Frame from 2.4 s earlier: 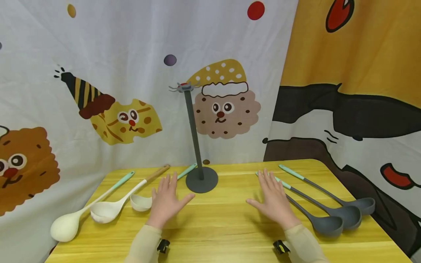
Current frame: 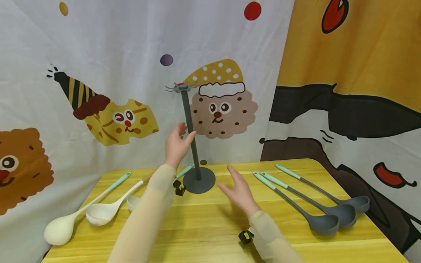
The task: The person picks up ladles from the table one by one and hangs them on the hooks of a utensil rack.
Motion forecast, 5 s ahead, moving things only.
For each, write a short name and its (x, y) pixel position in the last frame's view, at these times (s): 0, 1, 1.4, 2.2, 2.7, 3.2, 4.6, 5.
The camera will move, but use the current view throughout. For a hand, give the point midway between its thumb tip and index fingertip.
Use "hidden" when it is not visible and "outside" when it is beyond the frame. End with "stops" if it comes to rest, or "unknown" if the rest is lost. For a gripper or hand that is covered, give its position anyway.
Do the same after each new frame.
gray utensil rack: (193, 142) (193, 142) (194, 142) (209, 152) (219, 156) (224, 160) stops
left hand: (191, 127) (192, 123) (193, 124) (211, 129) (223, 136) (227, 141) (229, 145) (229, 146)
right hand: (224, 175) (217, 168) (214, 167) (212, 169) (217, 176) (221, 180) (222, 183) (226, 184)

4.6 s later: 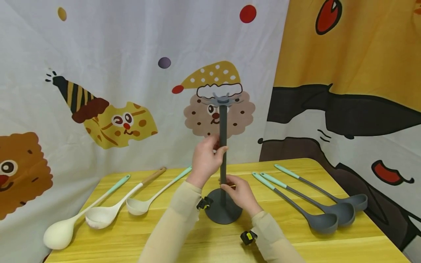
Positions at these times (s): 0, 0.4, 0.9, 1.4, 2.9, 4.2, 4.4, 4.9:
right hand: (221, 184) (225, 185) (233, 185) (240, 185) (263, 185) (276, 190) (278, 191) (279, 195)

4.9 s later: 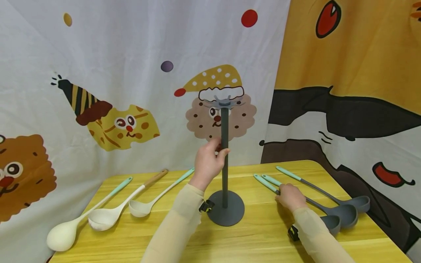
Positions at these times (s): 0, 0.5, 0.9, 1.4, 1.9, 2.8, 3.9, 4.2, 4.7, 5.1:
gray ladle with mint handle: (293, 204) (293, 204) (292, 205) (284, 197) (276, 190) (267, 179) (264, 165) (263, 159) (260, 150) (258, 145)
right hand: (280, 196) (284, 195) (281, 196) (273, 192) (268, 182) (265, 172) (263, 158) (262, 153) (259, 145) (257, 139)

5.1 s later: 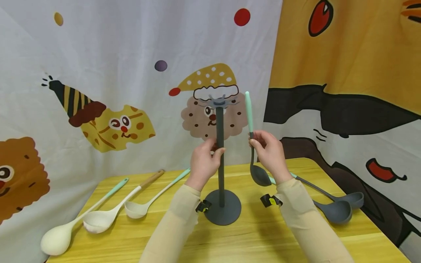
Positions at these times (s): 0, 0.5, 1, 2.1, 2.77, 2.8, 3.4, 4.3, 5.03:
gray ladle with mint handle: (252, 144) (248, 142) (245, 144) (233, 147) (230, 146) stops
right hand: (252, 138) (247, 137) (243, 139) (236, 143) (239, 153) (239, 154) (238, 160) (248, 171) (253, 178)

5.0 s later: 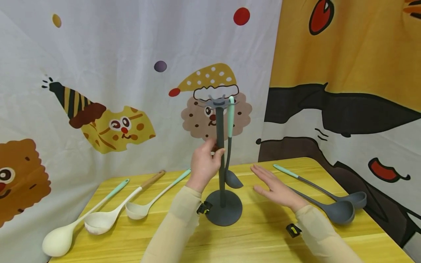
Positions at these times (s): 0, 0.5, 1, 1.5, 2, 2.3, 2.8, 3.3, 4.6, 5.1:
right hand: (254, 178) (259, 181) (267, 182) (273, 183) (280, 184) (281, 185) (283, 186) (285, 187) (295, 191) (298, 194)

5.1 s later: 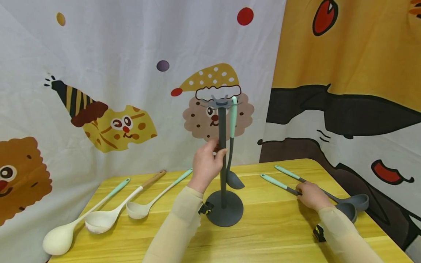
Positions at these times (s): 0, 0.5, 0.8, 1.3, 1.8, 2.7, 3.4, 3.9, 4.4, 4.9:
gray ladle with mint handle: (306, 197) (305, 198) (304, 197) (304, 195) (296, 188) (285, 185) (275, 177) (271, 171) (270, 166) (267, 161)
right hand: (299, 195) (299, 196) (300, 196) (297, 193) (292, 186) (280, 181) (276, 176) (274, 171) (270, 169) (266, 165)

